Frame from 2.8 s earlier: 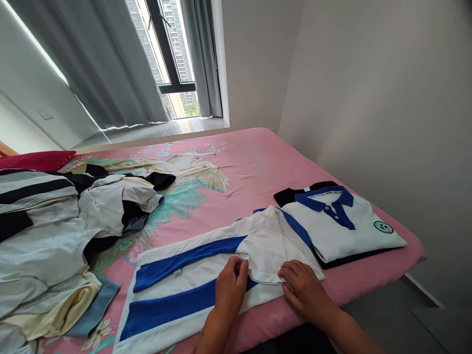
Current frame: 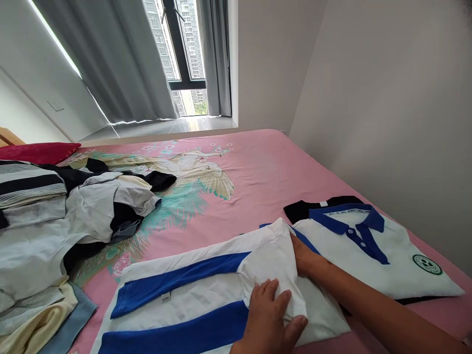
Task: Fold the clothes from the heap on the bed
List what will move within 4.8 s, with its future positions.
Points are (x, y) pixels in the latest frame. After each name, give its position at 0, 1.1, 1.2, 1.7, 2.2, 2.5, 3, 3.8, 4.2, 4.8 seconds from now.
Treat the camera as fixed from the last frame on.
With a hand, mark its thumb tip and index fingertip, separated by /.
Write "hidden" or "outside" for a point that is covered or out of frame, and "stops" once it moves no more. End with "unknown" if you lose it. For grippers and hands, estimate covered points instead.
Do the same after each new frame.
white polo shirt with blue collar and stripes: (221, 293) (225, 285) (224, 285) (222, 286) (221, 286) (217, 290) (220, 302) (213, 305) (214, 304) (210, 308)
left hand: (294, 310)/(291, 291) (281, 263)/(270, 232) (282, 264)/(271, 232) (287, 265)/(271, 232) (285, 263)/(269, 232) (280, 268)/(267, 237) (130, 293)/(132, 278) (135, 274)/(130, 283) (124, 273)/(125, 273) outside/(116, 332)
right hand: (276, 255)/(270, 240) (283, 223)/(282, 230) (280, 222)/(281, 226) (282, 222)/(281, 220) (273, 233)/(269, 222) (266, 241)/(265, 229) (261, 244)/(258, 233) (237, 255)/(235, 243) (237, 254)/(235, 242) (176, 328)/(169, 316)

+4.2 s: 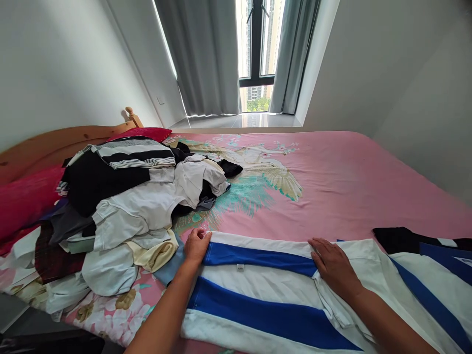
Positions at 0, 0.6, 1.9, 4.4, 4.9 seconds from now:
white polo shirt with blue collar and stripes: (288, 290) (294, 292) (297, 299) (326, 311) (322, 309)
left hand: (211, 232)/(209, 232) (201, 284)/(209, 273) (192, 294)/(197, 270) (266, 294)/(264, 270) (228, 344)/(233, 301)
right hand: (314, 253)/(309, 241) (258, 293)/(251, 281) (216, 271)/(214, 256) unknown

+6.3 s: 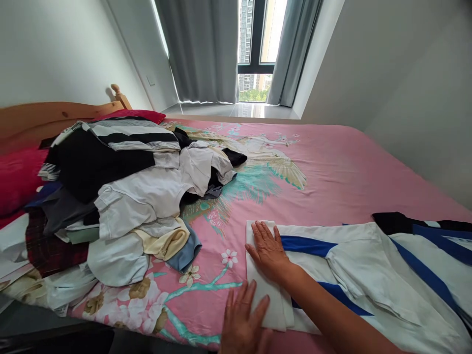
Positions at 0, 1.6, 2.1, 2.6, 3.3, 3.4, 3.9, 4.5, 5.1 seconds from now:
white polo shirt with blue collar and stripes: (343, 277) (403, 265) (398, 266) (402, 266) (406, 273) (405, 273) (394, 271) (397, 270) (388, 275)
left hand: (261, 323)/(264, 294) (428, 281)/(419, 251) (409, 245)/(401, 225) (409, 249)/(398, 227) (403, 319)/(438, 319) (412, 323)/(441, 322) (391, 320)/(425, 316) (396, 309)/(408, 288) (378, 317)/(381, 278)

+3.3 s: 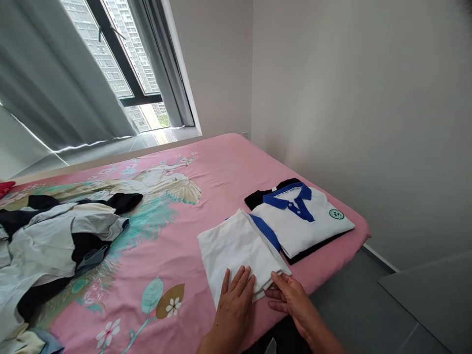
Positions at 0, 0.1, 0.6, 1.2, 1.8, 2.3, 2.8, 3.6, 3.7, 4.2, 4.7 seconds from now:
white polo shirt with blue collar and stripes: (240, 256) (240, 257) (239, 257) (238, 256) (237, 263) (235, 265) (237, 266) (196, 265) (200, 276) (203, 304) (206, 299)
left hand: (240, 296)/(257, 279) (244, 296)/(258, 281) (236, 302)/(253, 281) (241, 289)/(245, 266) (238, 301)/(232, 269) (239, 305)/(227, 275) (221, 310)/(223, 298) (160, 330)/(175, 309) (156, 350)/(175, 327) outside/(201, 343) (198, 304)/(204, 301)
right hand: (271, 270)/(267, 274) (269, 270)/(264, 278) (265, 271)/(259, 288) (260, 292)/(257, 265) (214, 268)/(208, 253) (202, 251)/(197, 240) (213, 242)/(209, 242) (240, 264)/(227, 266) (248, 274)/(233, 277) (238, 329)/(226, 330) (205, 289)/(219, 294)

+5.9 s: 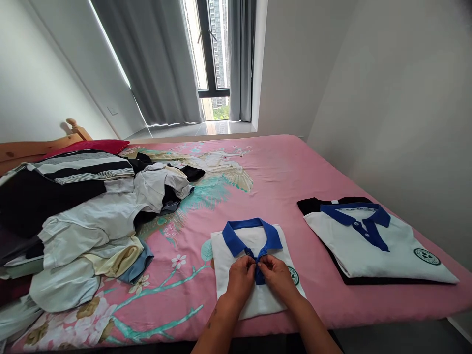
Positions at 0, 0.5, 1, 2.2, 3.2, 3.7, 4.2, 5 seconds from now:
left hand: (252, 264)/(257, 267) (252, 266)/(257, 268) (253, 267)/(253, 269) (254, 262)/(251, 265) (249, 254)/(252, 255) (251, 256)/(251, 257) (250, 254)/(247, 252) (251, 254)/(245, 251)
right hand: (260, 262)/(258, 265) (261, 267)/(258, 265) (261, 269)/(258, 270) (258, 252)/(261, 258) (259, 253)/(254, 254) (255, 256)/(253, 257) stops

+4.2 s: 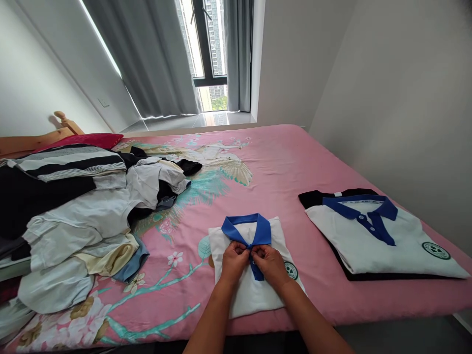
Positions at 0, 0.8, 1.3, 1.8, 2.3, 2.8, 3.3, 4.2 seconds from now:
left hand: (248, 251)/(245, 249) (249, 251)/(244, 248) (250, 252)/(247, 249) (247, 250)/(247, 248) (223, 267)/(217, 251) (211, 227)/(209, 240) (211, 228)/(209, 235) (225, 291)/(220, 305)
right hand: (254, 251)/(252, 254) (253, 251)/(253, 253) (254, 248)/(256, 256) (256, 247)/(253, 252) (286, 248)/(287, 239) (278, 224)/(277, 231) (277, 218)/(276, 224) (294, 273)/(303, 285)

